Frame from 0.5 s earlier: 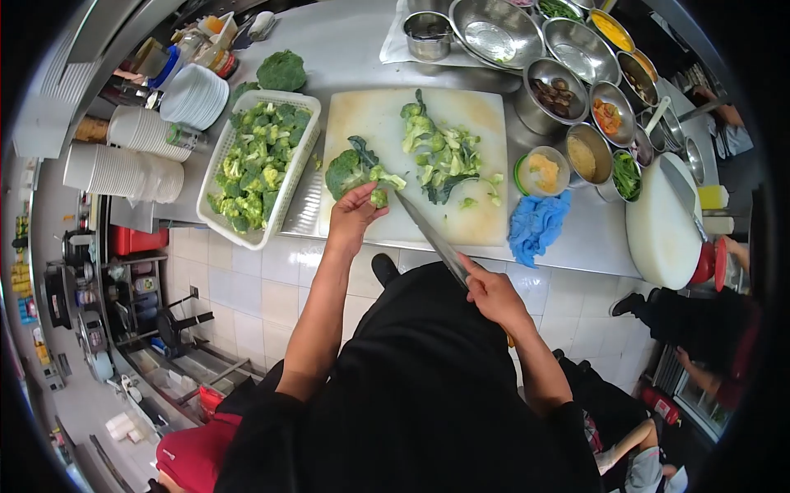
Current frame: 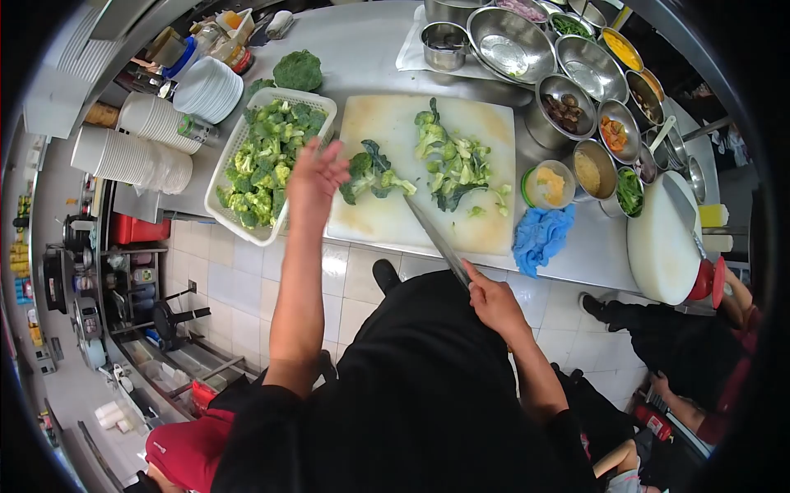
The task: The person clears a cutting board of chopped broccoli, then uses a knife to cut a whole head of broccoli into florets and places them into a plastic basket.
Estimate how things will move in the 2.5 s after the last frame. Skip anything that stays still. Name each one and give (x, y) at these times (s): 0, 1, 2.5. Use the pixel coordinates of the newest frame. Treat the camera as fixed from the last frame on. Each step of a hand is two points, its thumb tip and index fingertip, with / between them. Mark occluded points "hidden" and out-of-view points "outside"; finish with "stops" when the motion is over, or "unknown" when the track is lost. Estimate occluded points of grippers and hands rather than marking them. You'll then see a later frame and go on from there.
large kitchen knife: (443, 246) (442, 245) (467, 227)
partly cut broccoli head: (363, 174) (363, 181) (411, 146)
left hand: (325, 153)/(323, 136) (396, 199)/(390, 189) (420, 141)/(429, 127)
right hand: (476, 284)/(465, 258) (466, 293)/(460, 258) (493, 260)/(485, 234)

